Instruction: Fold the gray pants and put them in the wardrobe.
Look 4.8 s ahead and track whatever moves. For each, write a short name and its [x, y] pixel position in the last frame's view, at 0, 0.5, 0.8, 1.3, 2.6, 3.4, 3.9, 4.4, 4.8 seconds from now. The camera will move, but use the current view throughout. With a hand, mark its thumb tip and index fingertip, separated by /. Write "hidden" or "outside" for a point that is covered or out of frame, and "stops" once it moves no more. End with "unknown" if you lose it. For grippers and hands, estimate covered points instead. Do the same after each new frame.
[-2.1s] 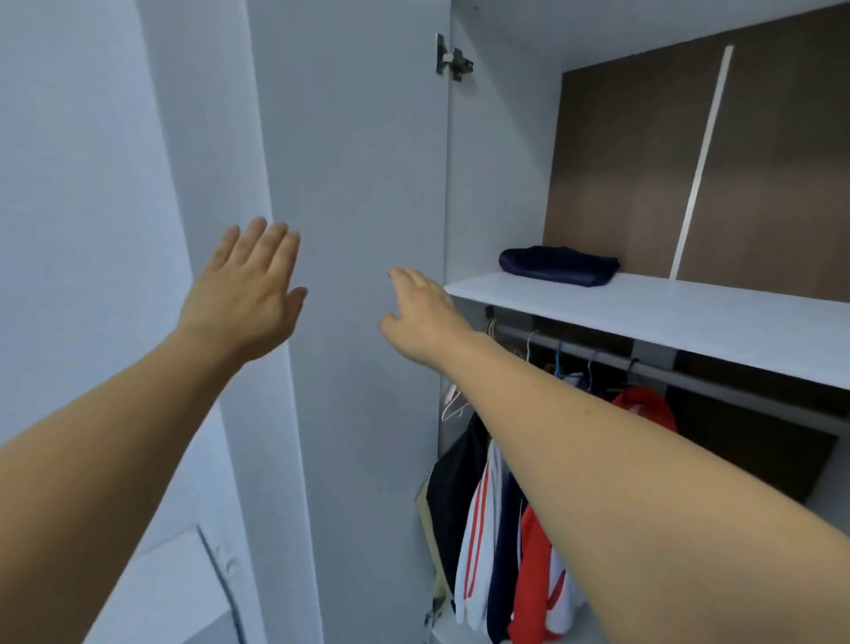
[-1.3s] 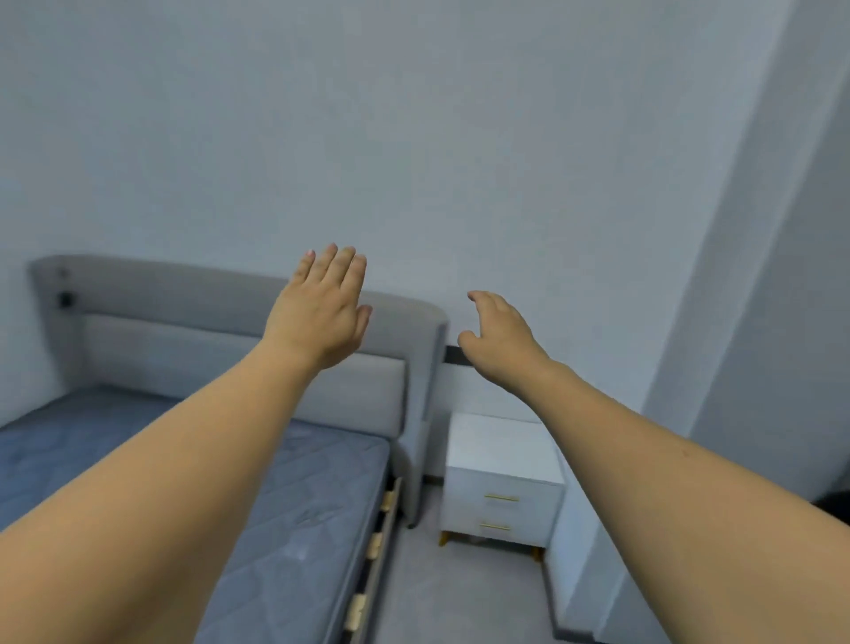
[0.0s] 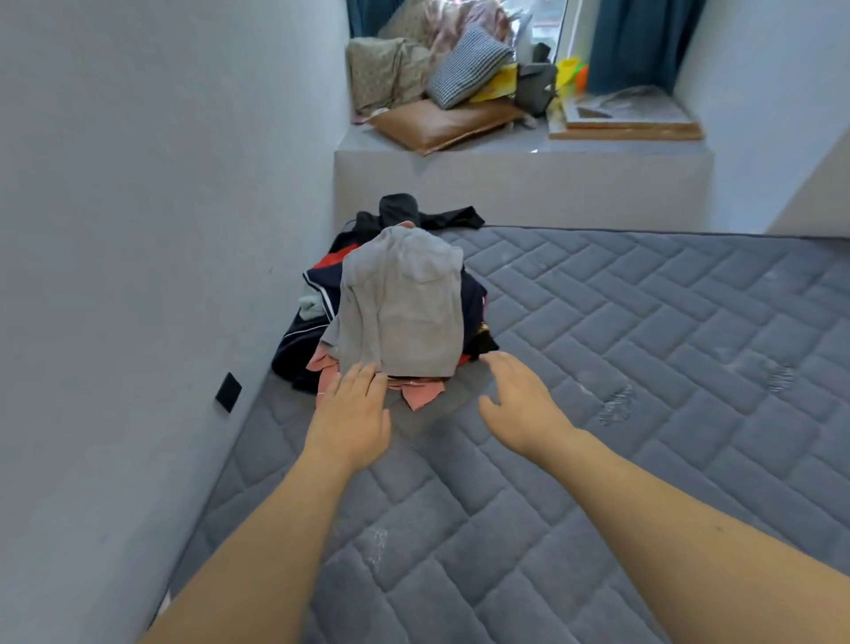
gray sweat shorts: [402, 303] [402, 303] [408, 314] [404, 319] outside [448, 628] outside outside outside
left hand: [385, 404]/[382, 367] [389, 369]/[384, 349] [387, 377]/[380, 366] [391, 377]/[381, 378] [367, 607]/[367, 612] [411, 473]/[412, 484] outside/[473, 620] outside outside
right hand: [486, 395]/[482, 359] [429, 369]/[433, 339] [438, 375]/[443, 354] [445, 373]/[441, 354] [497, 604]/[499, 594] [555, 549]/[549, 547] [542, 567]/[561, 561] [534, 551]/[550, 561] [551, 524]/[554, 531]

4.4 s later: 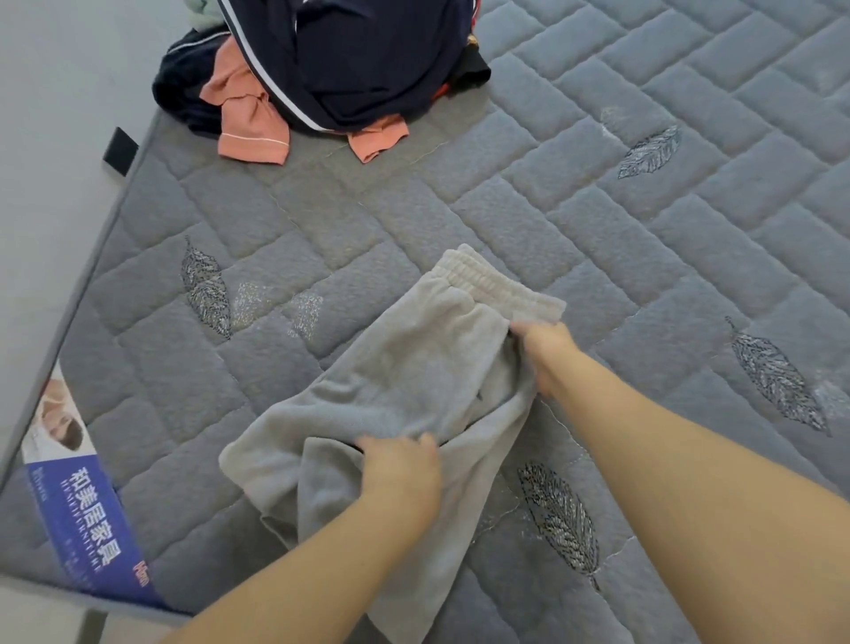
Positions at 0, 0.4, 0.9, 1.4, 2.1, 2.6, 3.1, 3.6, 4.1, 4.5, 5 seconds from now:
gray sweat shorts: [405, 412] [418, 413] [433, 418] [460, 324] [455, 329] [447, 333] [441, 330] [446, 323] [427, 468] [438, 398] [447, 418]
left hand: [422, 473]/[416, 443] [462, 546]/[441, 546] [389, 351]/[354, 339] [414, 237]/[391, 227] [356, 353]/[343, 325] [346, 427]/[367, 391] [333, 432]/[344, 407] [323, 400]/[335, 382] [336, 538]/[331, 533] [367, 301]/[373, 292] [413, 368]/[413, 338]
right hand: [508, 315]/[527, 331] [535, 280]/[538, 295] [536, 284]/[537, 300] [551, 214]/[550, 215] [479, 416]/[487, 418] [497, 460]/[494, 446] [485, 477]/[499, 448] [452, 446]/[450, 421] [526, 585]/[535, 576] [525, 331]/[522, 331] [498, 378]/[496, 345]

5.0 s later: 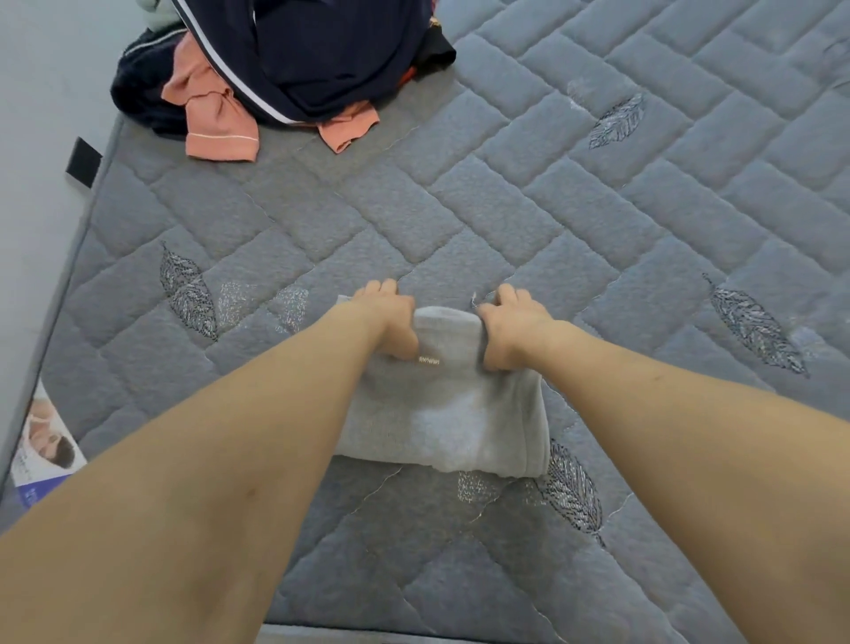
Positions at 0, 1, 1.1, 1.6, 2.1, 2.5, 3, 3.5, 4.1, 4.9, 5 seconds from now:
gray sweat shorts: [442, 396] outside hidden hidden hidden hidden hidden hidden hidden hidden hidden

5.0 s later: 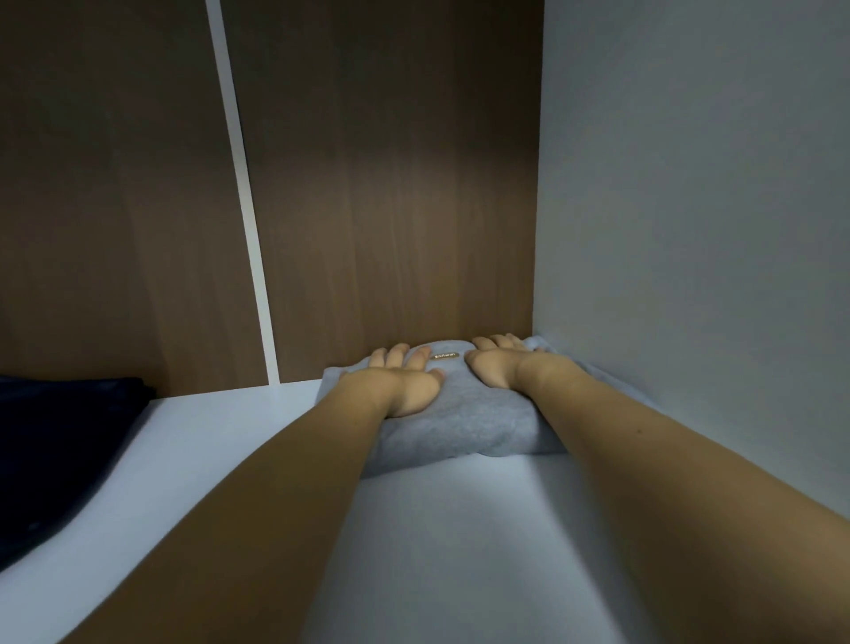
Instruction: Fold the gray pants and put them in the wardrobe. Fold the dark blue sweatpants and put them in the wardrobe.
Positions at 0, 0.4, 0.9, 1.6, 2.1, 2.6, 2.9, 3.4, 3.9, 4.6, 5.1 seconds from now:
gray sweat shorts: [462, 412] [460, 410] [372, 436] [372, 436] hidden hidden hidden hidden hidden hidden hidden
left hand: [438, 364]/[425, 344] [436, 367]/[424, 345] [260, 340]/[240, 287] unknown
right hand: [474, 349]/[477, 337] [471, 349]/[474, 339] [375, 321]/[392, 262] unknown

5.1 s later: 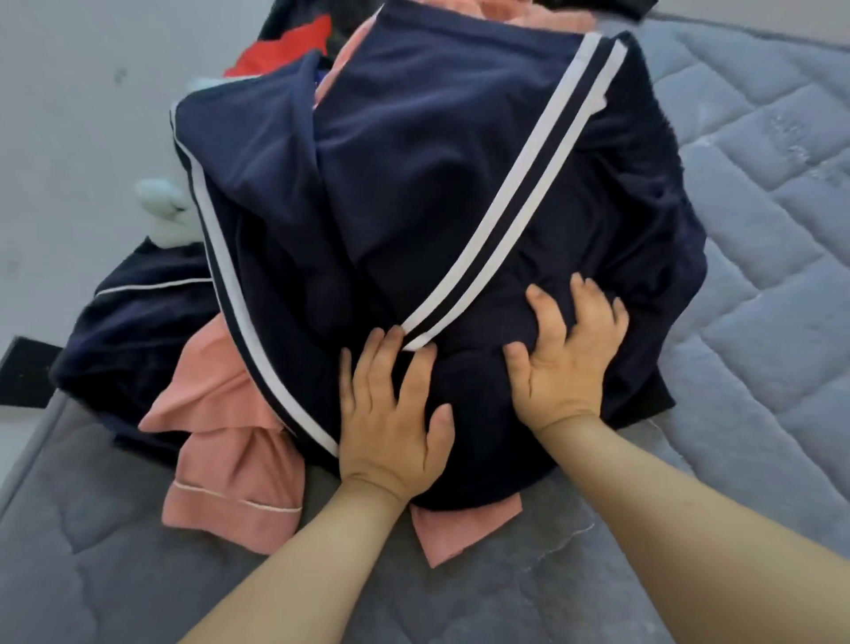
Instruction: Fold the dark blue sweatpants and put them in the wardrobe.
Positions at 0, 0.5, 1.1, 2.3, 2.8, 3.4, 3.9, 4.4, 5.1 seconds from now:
dark blue sweatpants with white stripes: [445, 246] [459, 315] outside hidden outside outside hidden hidden outside
left hand: [442, 391]/[425, 339] [430, 397]/[417, 349] outside unknown
right hand: [514, 325]/[536, 281] [518, 333]/[547, 305] outside unknown

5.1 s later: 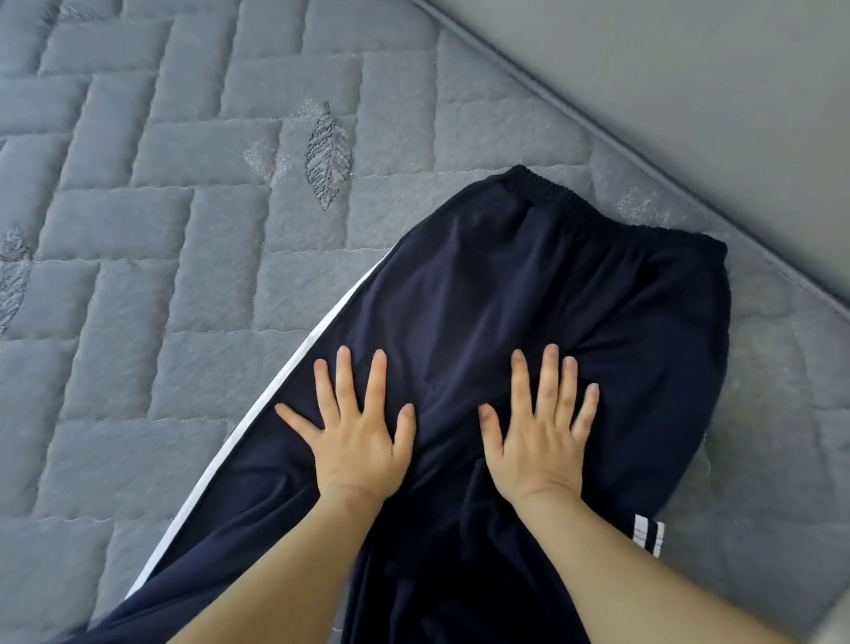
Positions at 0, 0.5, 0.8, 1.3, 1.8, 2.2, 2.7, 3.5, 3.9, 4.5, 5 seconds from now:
dark blue sweatpants with white stripes: [458, 405] [430, 460] [391, 484] outside outside outside [420, 507] [393, 583] outside outside [381, 549]
left hand: [405, 406]/[375, 355] [300, 414]/[275, 362] outside outside outside outside [411, 609]/[358, 552] outside outside outside outside
right hand: [487, 406]/[523, 354] [441, 481]/[461, 421] outside/[256, 623] outside outside outside/[515, 604] [532, 609]/[601, 543] outside outside outside [553, 562]/[576, 536]

